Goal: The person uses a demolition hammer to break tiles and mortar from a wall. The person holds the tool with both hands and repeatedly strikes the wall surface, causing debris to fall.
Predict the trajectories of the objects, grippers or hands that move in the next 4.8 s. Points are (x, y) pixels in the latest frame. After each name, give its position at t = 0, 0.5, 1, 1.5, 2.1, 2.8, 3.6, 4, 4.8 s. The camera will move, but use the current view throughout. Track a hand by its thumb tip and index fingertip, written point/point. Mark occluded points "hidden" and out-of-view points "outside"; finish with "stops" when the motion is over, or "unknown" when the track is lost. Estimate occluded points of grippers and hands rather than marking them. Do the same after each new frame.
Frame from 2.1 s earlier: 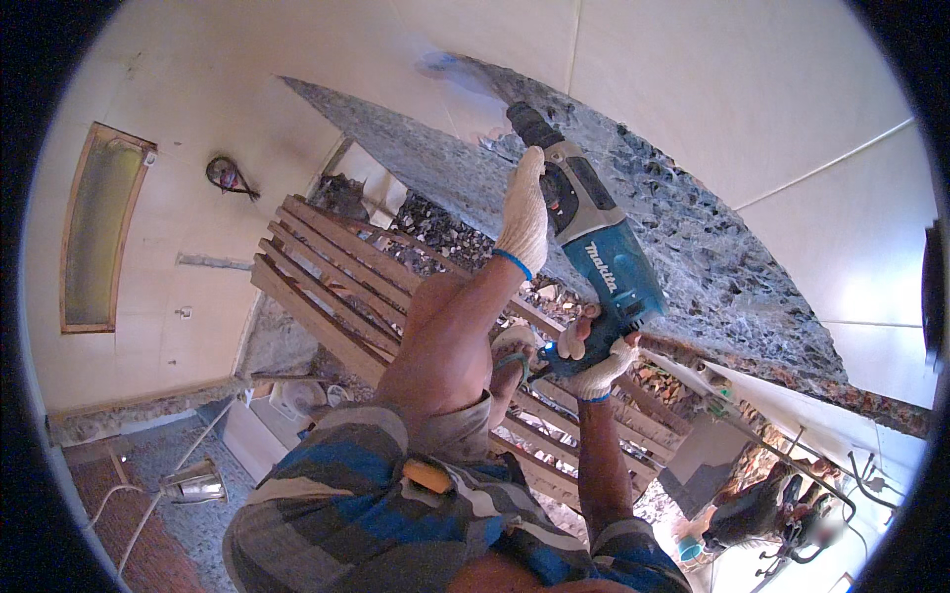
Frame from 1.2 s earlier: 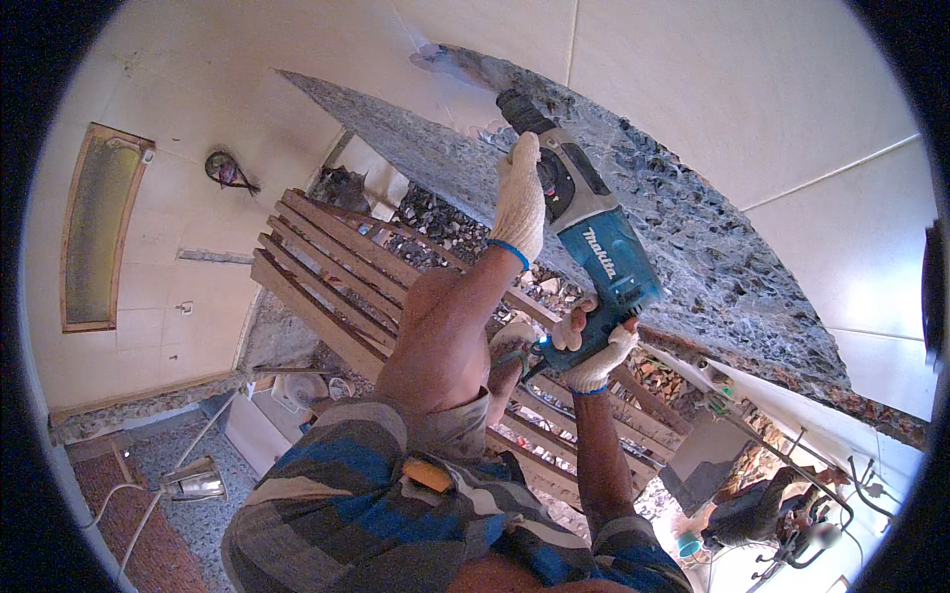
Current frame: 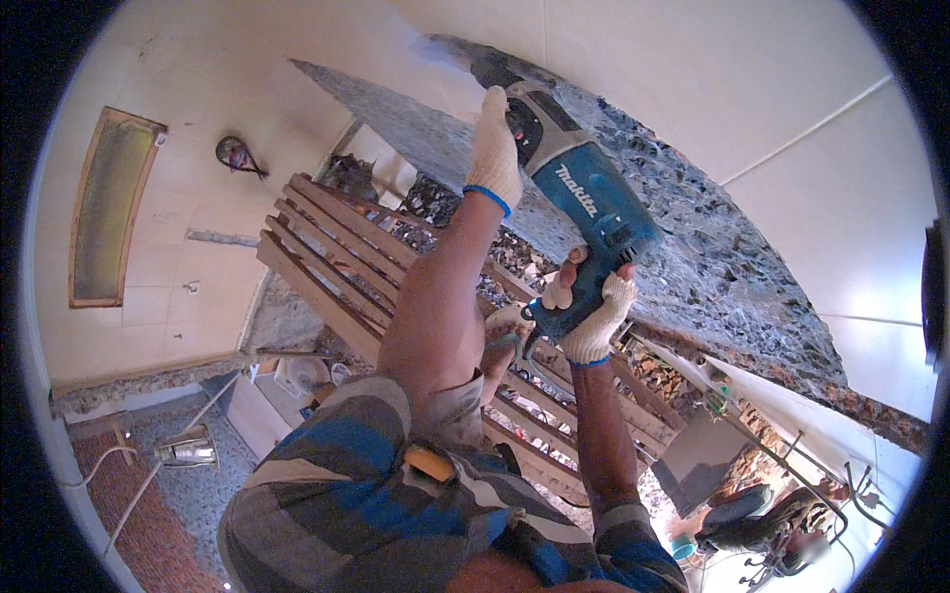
teal Makita demolition hammer: (574, 181) (572, 169) (541, 180) (576, 178) (555, 162) (524, 241) (622, 253) (661, 238) (696, 207)
left hand: (497, 88)/(526, 92) (483, 84)/(516, 82) (463, 98)/(503, 92) (496, 88)/(528, 105) (471, 82)/(512, 76) (444, 144)/(488, 141) (544, 138)/(594, 141) (576, 133)/(620, 136) (585, 112)/(629, 109)
right hand: (630, 266)/(578, 257) (617, 267)/(576, 256) (544, 309)/(565, 273) (638, 263)/(585, 244) (591, 272)/(558, 244) (506, 385)/(527, 350) (641, 385)/(616, 328) (690, 367)/(666, 319) (757, 332)/(716, 291)

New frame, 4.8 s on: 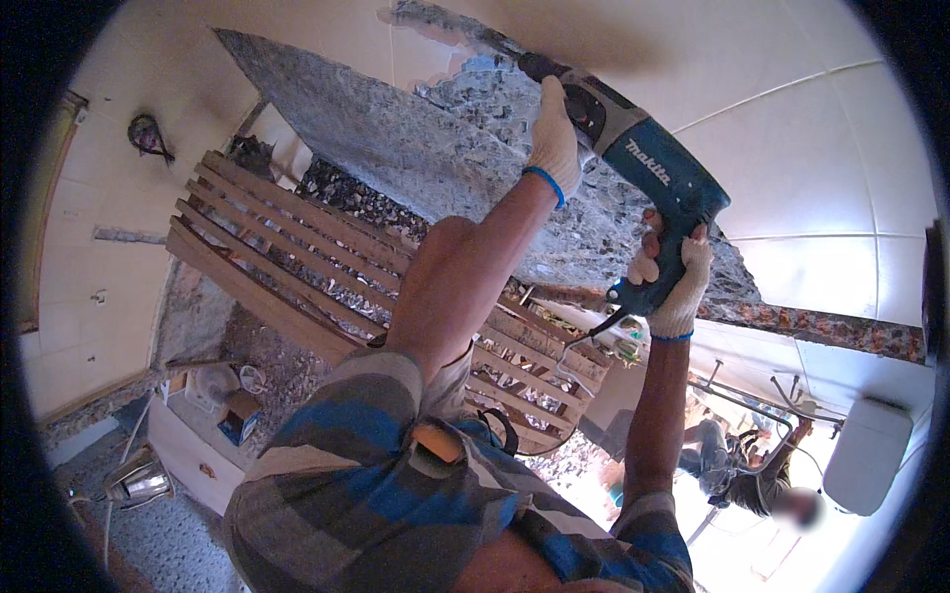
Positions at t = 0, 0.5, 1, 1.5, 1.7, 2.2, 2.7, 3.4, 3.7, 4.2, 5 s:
teal Makita demolition hammer: (641, 154) (541, 117) (577, 185) (529, 173) (531, 173) (550, 158) (573, 142) (598, 122) (609, 123) (609, 127) (617, 115)
left hand: (550, 80)/(583, 82) (449, 62)/(490, 48) (501, 104)/(545, 99) (465, 103)/(499, 97) (466, 102)/(498, 95) (479, 95)/(510, 85) (494, 87)/(526, 78) (504, 76)/(539, 67) (511, 76)/(546, 67) (511, 81)/(547, 73) (515, 74)/(550, 68)
right hand: (699, 236)/(661, 213) (585, 212)/(572, 187) (595, 295)/(595, 268) (516, 296)/(527, 277) (514, 297)/(528, 282) (564, 278)/(572, 254) (614, 252)/(605, 228) (670, 199)/(636, 184) (678, 194)/(644, 179) (676, 199)/(639, 184) (692, 178)/(660, 162)

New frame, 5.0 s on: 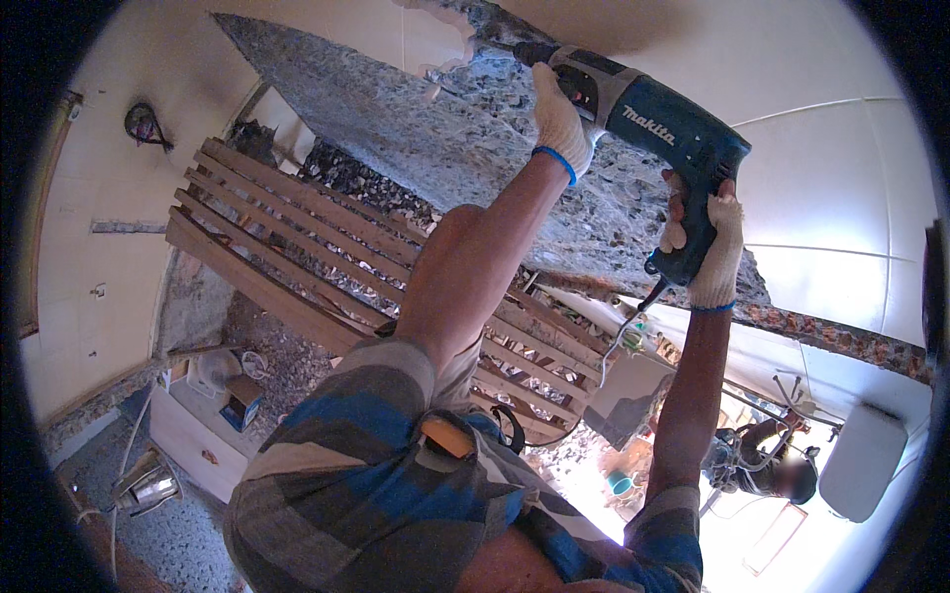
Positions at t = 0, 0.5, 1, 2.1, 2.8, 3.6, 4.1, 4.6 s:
teal Makita demolition hammer: (646, 116) (638, 111) (641, 114) (641, 116) (590, 163) (555, 203) (533, 197) (550, 203)
left hand: (538, 64)/(574, 60) (533, 66)/(568, 57) (533, 65)/(569, 59) (534, 66)/(569, 56) (506, 92)/(544, 84) (506, 116)/(543, 123) (491, 113)/(529, 121) (502, 117)/(534, 125)
right hand: (722, 189)/(688, 168) (708, 193)/(682, 171) (714, 187)/(682, 167) (710, 186)/(684, 165) (636, 268)/(613, 236) (555, 293)/(548, 264) (517, 293)/(523, 273) (544, 290)/(535, 262)

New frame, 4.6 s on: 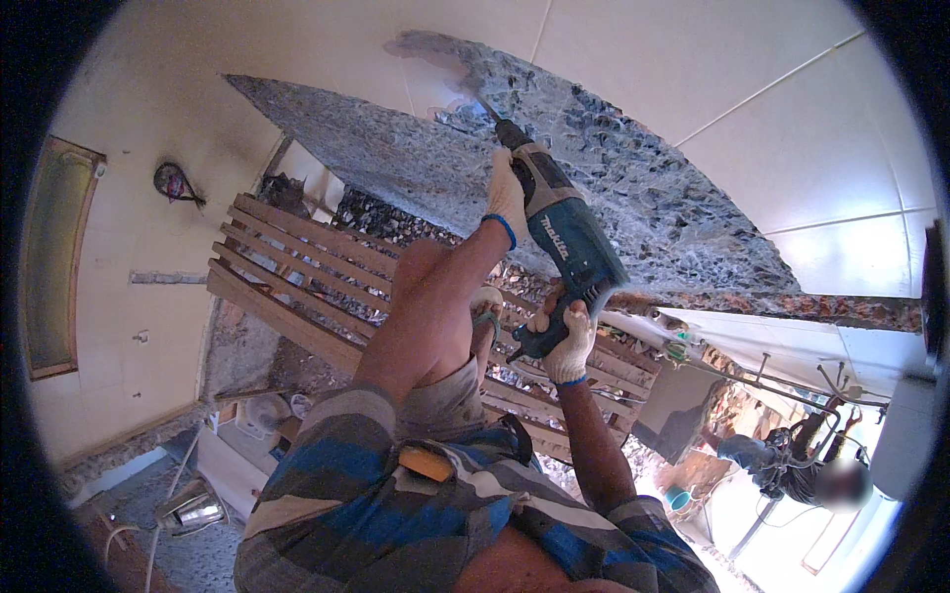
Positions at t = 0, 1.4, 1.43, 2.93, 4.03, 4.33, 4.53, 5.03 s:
teal Makita demolition hammer: (564, 225) (576, 212) (576, 213) (532, 216) (498, 155) (508, 92) (504, 91) (585, 173)
left hand: (508, 150)/(539, 152) (511, 147)/(540, 147) (511, 146)/(539, 146) (493, 133)/(520, 138) (444, 105)/(497, 92) (450, 81)/(495, 54) (445, 88)/(485, 62) (507, 116)/(545, 110)
right hand: (568, 310)/(559, 284) (600, 293)/(579, 270) (603, 289)/(582, 267) (531, 282)/(523, 267) (483, 252)/(515, 240) (509, 160)/(544, 178) (535, 136)/(562, 168) (638, 244)/(621, 222)

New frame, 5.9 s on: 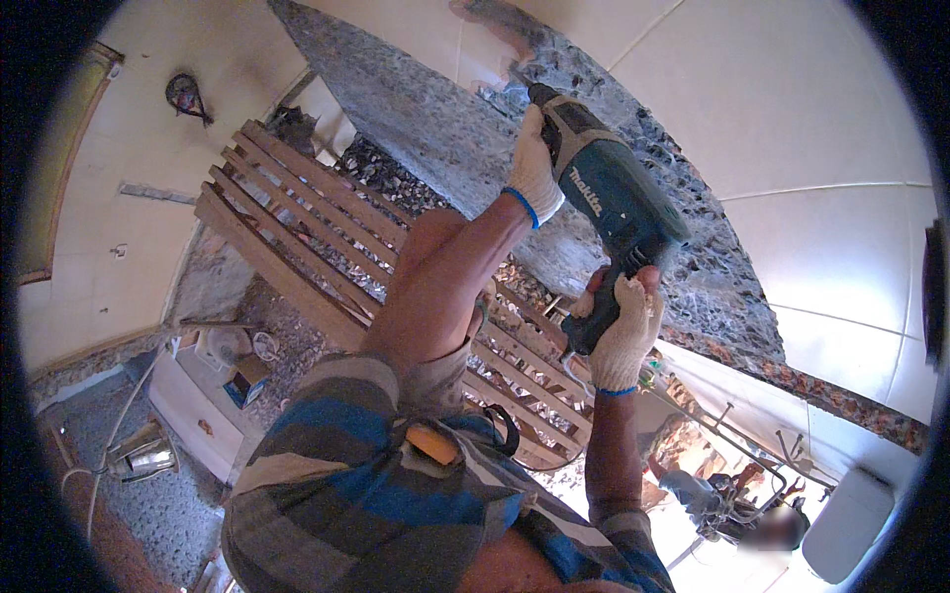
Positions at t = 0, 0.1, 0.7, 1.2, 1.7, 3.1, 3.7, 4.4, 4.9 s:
teal Makita demolition hammer: (601, 181) (596, 171) (620, 153) (638, 143) (646, 137) (582, 206) (619, 183) (624, 175) (621, 165)
left hand: (541, 108)/(574, 109) (540, 103)/(569, 101) (544, 90)/(584, 89) (550, 88)/(595, 84) (554, 85)/(601, 80) (533, 122)/(569, 133) (548, 113)/(574, 130) (548, 107)/(573, 121) (540, 101)/(570, 109)
right hand: (623, 272)/(609, 278) (619, 261)/(607, 275) (666, 233)/(645, 230) (694, 217)/(690, 187) (708, 206)/(701, 178) (600, 288)/(587, 265) (663, 254)/(646, 235) (673, 240)/(650, 223) (671, 220)/(656, 206)

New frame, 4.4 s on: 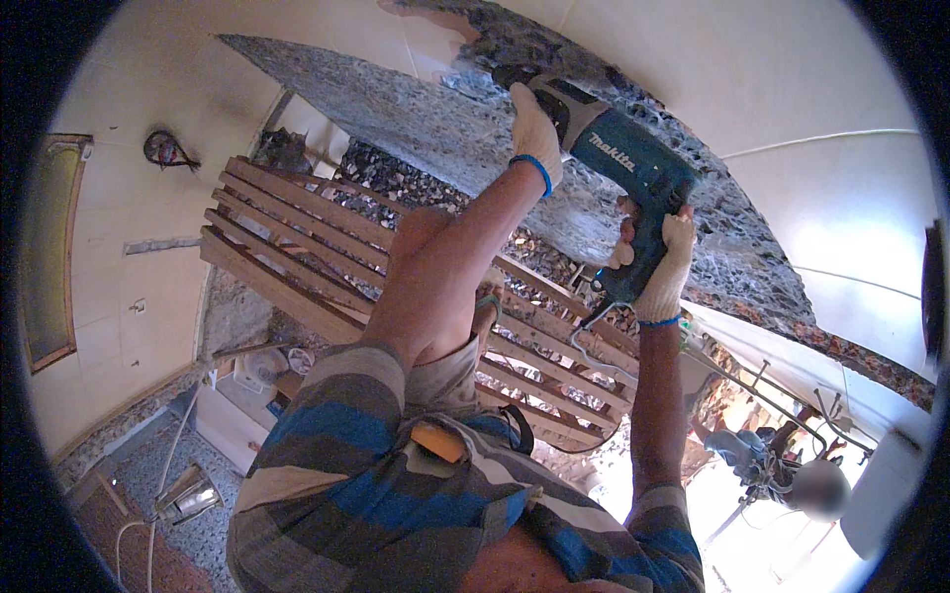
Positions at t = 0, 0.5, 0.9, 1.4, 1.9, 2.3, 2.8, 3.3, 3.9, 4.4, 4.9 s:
teal Makita demolition hammer: (609, 144) (604, 134) (497, 117) (625, 248) (645, 365) (602, 422) (612, 428) (616, 419) (624, 415) (633, 413) (616, 415)
left hand: (513, 84)/(548, 92) (504, 79)/(541, 80) (414, 76)/(453, 63) (558, 152)/(599, 158) (619, 295)/(643, 318) (595, 387)/(600, 401) (556, 459)/(564, 440) (353, 297)/(373, 298) (476, 278)/(464, 236) (528, 223)/(515, 222) (549, 239)/(524, 226)
right hand: (672, 213)/(644, 196) (667, 190)/(648, 175) (554, 195)/(533, 180) (633, 360)/(623, 319) (647, 452)/(631, 438) (590, 462)/(581, 462) (607, 458)/(594, 458) (619, 445)/(604, 448) (623, 441)/(630, 433) (628, 433)/(640, 429) (607, 435)/(628, 428)

